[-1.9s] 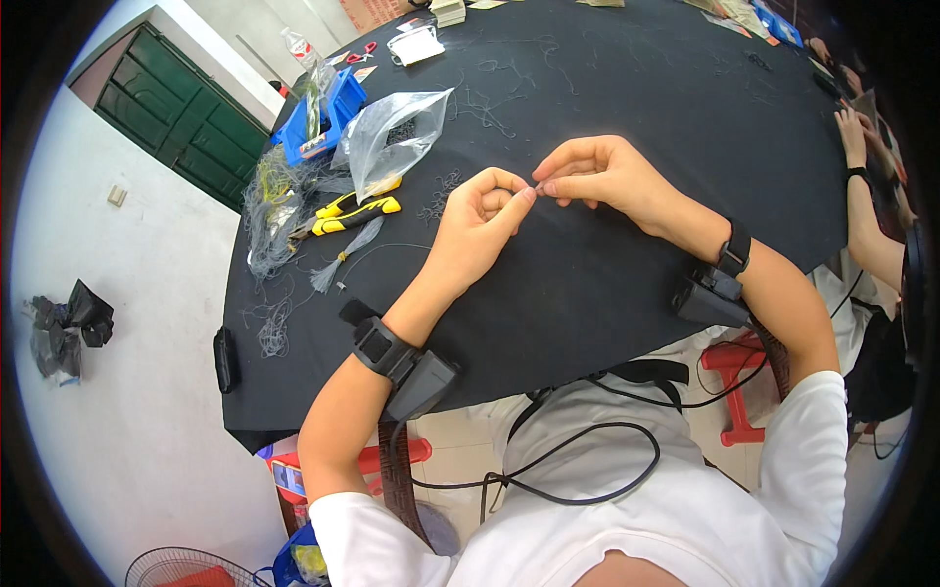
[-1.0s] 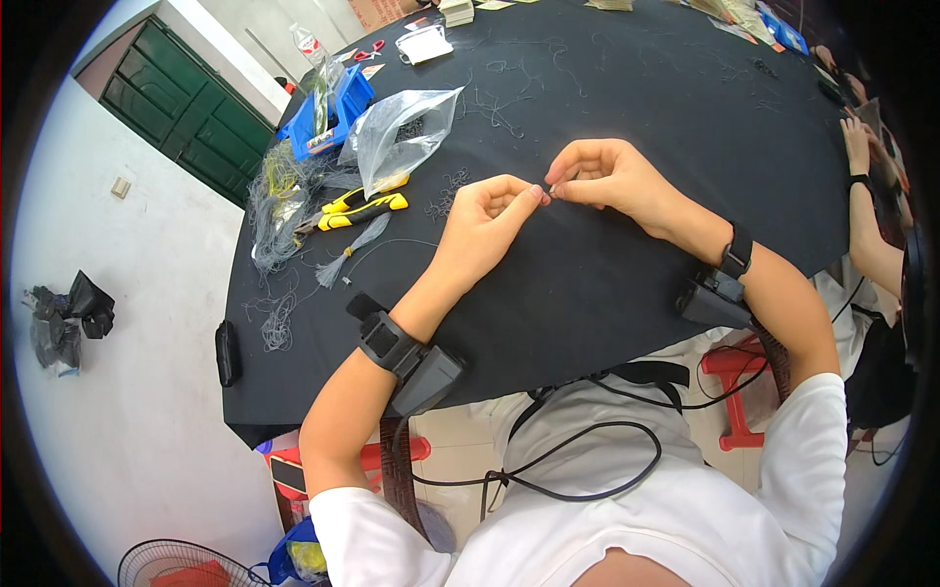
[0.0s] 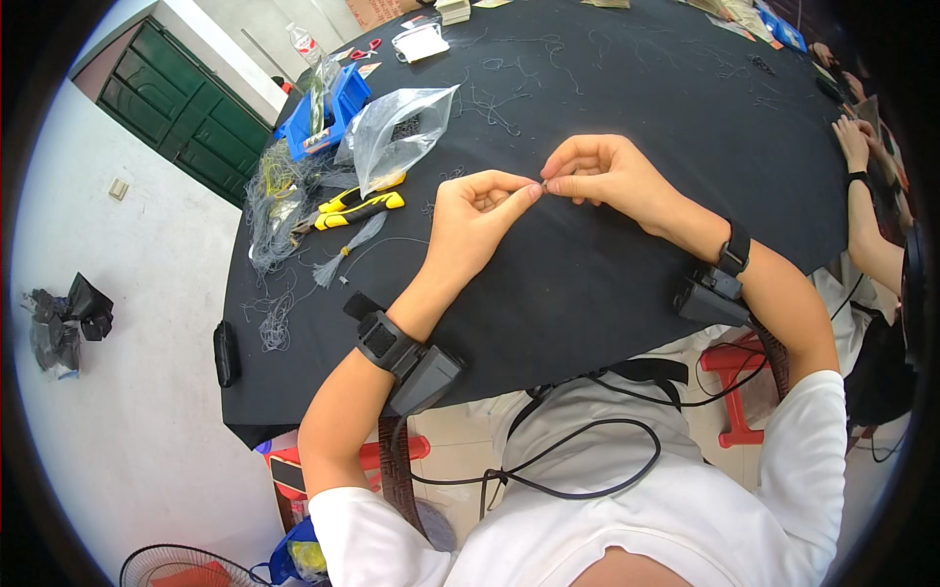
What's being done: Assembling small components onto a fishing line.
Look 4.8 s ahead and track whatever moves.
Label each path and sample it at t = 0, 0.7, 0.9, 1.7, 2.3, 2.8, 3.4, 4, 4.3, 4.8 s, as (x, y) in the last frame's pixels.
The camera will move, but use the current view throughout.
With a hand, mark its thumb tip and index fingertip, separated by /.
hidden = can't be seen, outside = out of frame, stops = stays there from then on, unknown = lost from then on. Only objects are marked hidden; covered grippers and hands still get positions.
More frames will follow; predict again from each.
grey fishing line with hook: (543, 185) (536, 186) (536, 187) (537, 190) (589, 241) (580, 201) (603, 169) (534, 184) (538, 184) (542, 183)
left hand: (532, 195)/(532, 191) (529, 190)/(526, 192) (529, 191)/(526, 193) (530, 194)/(527, 187) (569, 250)/(576, 236) (573, 263)/(577, 259) (568, 258)/(571, 256) (516, 178)/(516, 178) (522, 182)/(521, 178) (527, 192)/(525, 183)
right hand: (554, 186)/(547, 181) (552, 180)/(544, 177) (553, 183)/(544, 181) (552, 195)/(532, 196) (565, 224)/(515, 224) (585, 121)/(545, 122) (663, 59)/(651, 51) (568, 173)/(553, 170) (558, 177)/(555, 180) (555, 183)/(551, 186)

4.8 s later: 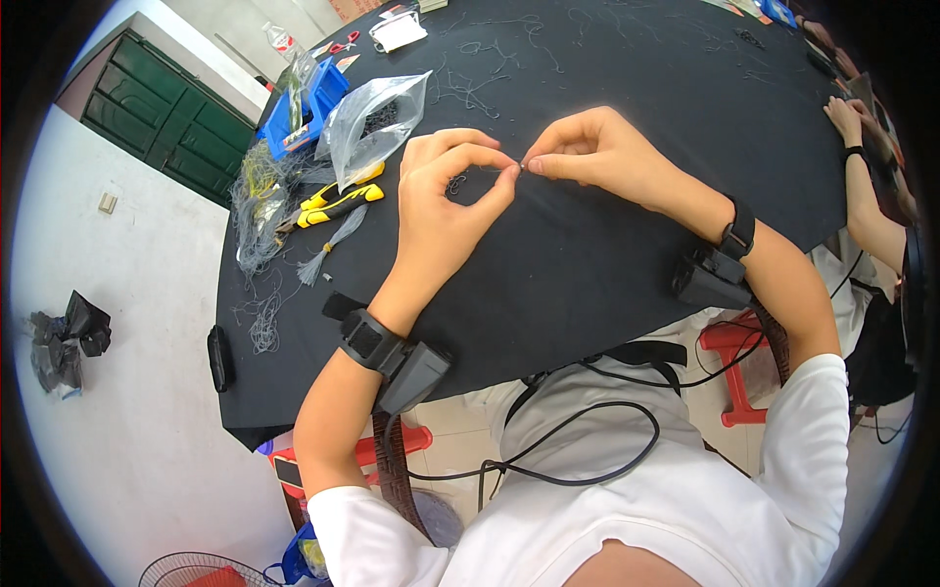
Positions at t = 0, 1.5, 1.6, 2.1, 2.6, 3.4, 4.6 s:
left hand: (506, 175)/(502, 166) (509, 179)/(505, 173) (511, 178)/(508, 171) (510, 179)/(507, 176) (509, 175)/(508, 173) (503, 186)/(502, 185) (501, 173)/(501, 175)
right hand: (534, 165)/(532, 168) (532, 177)/(522, 176) (534, 179)/(526, 179) (533, 180)/(535, 182) (544, 167)/(543, 170) (519, 173)/(520, 172) (533, 184)/(536, 185)

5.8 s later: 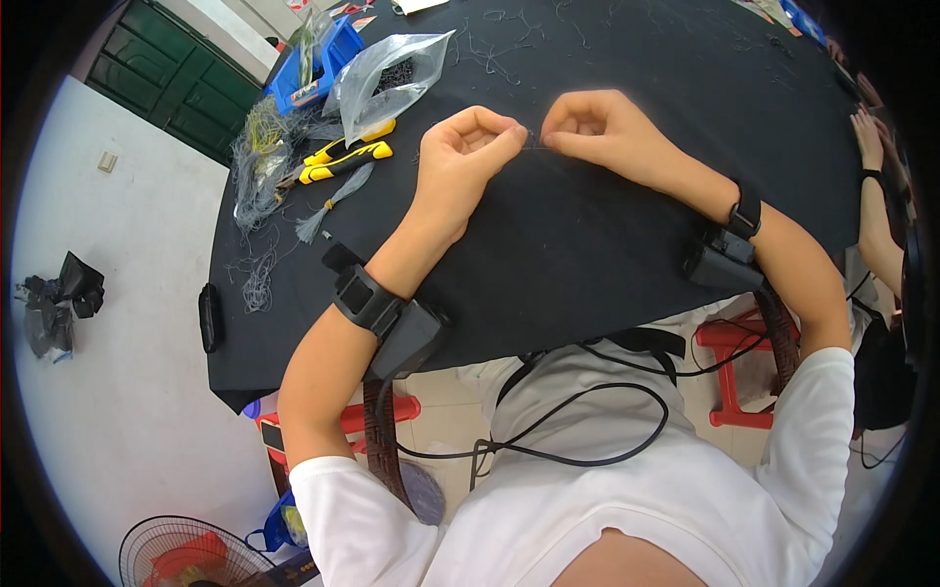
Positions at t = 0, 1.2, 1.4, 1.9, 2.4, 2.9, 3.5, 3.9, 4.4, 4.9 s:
grey fishing line with hook: (533, 141) (533, 136) (541, 138) (538, 135) (539, 132) (550, 140) (553, 144) (556, 142) (537, 140) (545, 135)
left hand: (521, 129)/(521, 130) (519, 132)/(516, 127) (529, 143)/(527, 136) (524, 129)/(525, 121) (532, 139)/(531, 138) (542, 148)/(542, 135) (540, 147)/(540, 143) (546, 150)/(548, 137) (534, 139)/(533, 133) (535, 139)/(535, 128)
right hand: (550, 147)/(550, 148) (555, 136)/(562, 140) (557, 127)/(560, 129) (540, 152)/(548, 155) (555, 134)/(560, 125) (551, 142)/(556, 145) (556, 139)/(561, 133) (550, 139)/(554, 144) (549, 146)/(558, 147) (545, 142)/(548, 146)

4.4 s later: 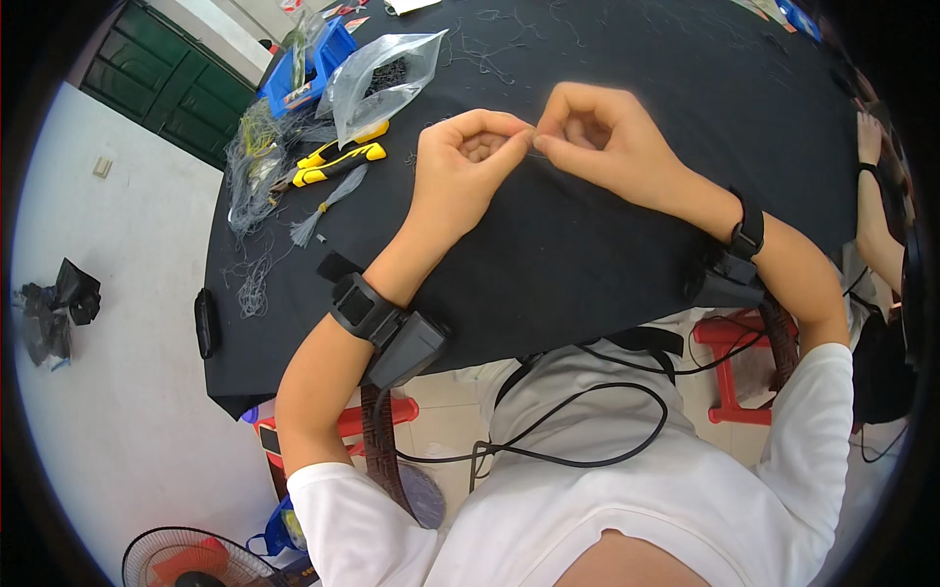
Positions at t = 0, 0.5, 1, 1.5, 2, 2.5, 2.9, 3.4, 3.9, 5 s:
grey fishing line with hook: (533, 139) (542, 135) (548, 141) (527, 137) (558, 143) (534, 138) (530, 142) (528, 134) (533, 135) (451, 124)
left hand: (530, 138)/(529, 133) (531, 138)/(531, 127) (537, 141)/(538, 133) (517, 128)/(516, 120) (547, 151)/(549, 142) (520, 130)/(524, 122) (518, 124)/(524, 121) (518, 124)/(520, 121) (521, 139)/(514, 129) (315, 94)/(300, 100)
right hand: (546, 145)/(554, 146) (541, 141)/(544, 145) (550, 125)/(555, 119) (541, 158)/(550, 159) (561, 115)/(564, 113) (540, 162)/(543, 163) (541, 167)/(538, 168) (546, 133)/(537, 134) (547, 144)/(549, 150) (553, 160)/(562, 167)

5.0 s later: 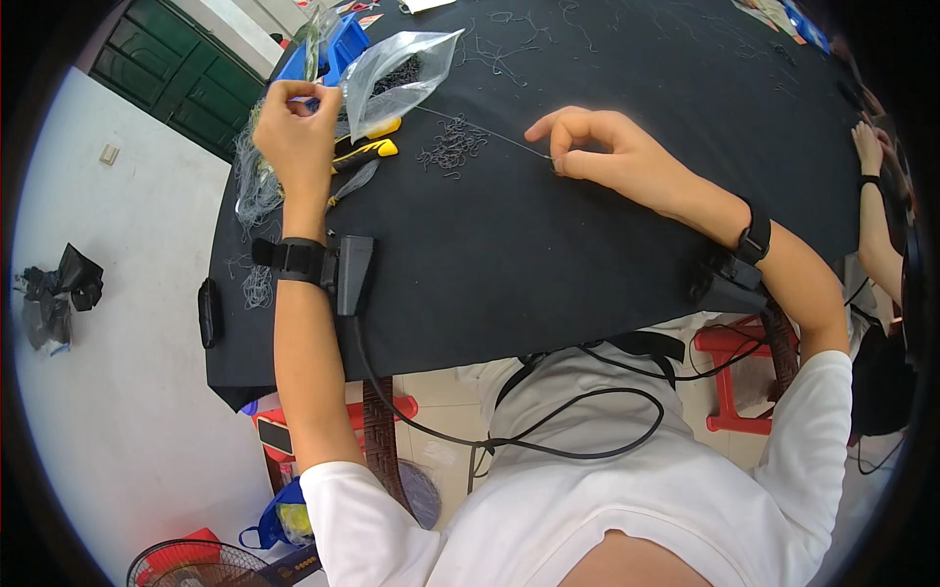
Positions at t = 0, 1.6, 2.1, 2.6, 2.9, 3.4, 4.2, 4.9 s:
grey fishing line with hook: (463, 123) (479, 124) (464, 133) (452, 131) (504, 119) (542, 142) (531, 180) (538, 196)
left hand: (328, 89)/(313, 94) (340, 79)/(337, 77) (340, 84)/(336, 82) (346, 76)/(342, 73) (481, 85)/(479, 77) (529, 138)/(528, 132) (502, 137)/(516, 130) (512, 199)/(517, 185)
right hand: (563, 163)/(571, 170) (796, 55)/(766, 39) (794, 84)/(766, 67) (761, 110)/(710, 84) (688, 57)/(638, 25) (562, 148)/(548, 151) (596, 99)/(582, 93) (594, 112)/(578, 105)

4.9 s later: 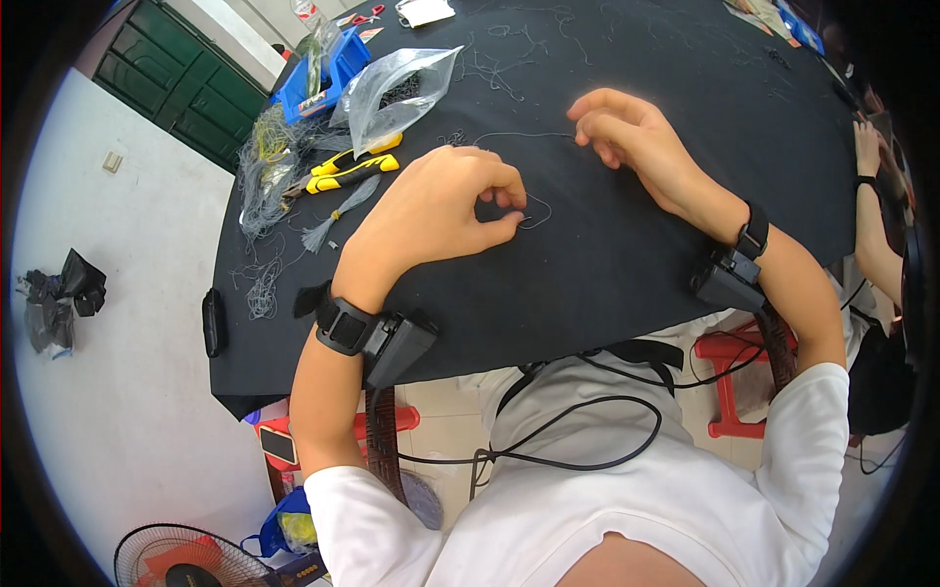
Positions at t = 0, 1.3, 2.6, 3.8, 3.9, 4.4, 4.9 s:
grey fishing line with hook: (535, 210) (644, 106) (799, 91) hidden hidden (749, 69) (749, 69)
small clump of dark fishing hooks: hidden hidden hidden (764, 71) (764, 71) (759, 74) (657, 22)
left hand: (510, 213)/(514, 200) (517, 139)/(524, 143) (521, 193)/(520, 214) (521, 220)/(523, 232) (515, 219)/(516, 234) (516, 216)/(517, 230) (520, 216)/(522, 227)
right hand: (588, 126)/(573, 119) (735, 96)/(725, 92) unknown

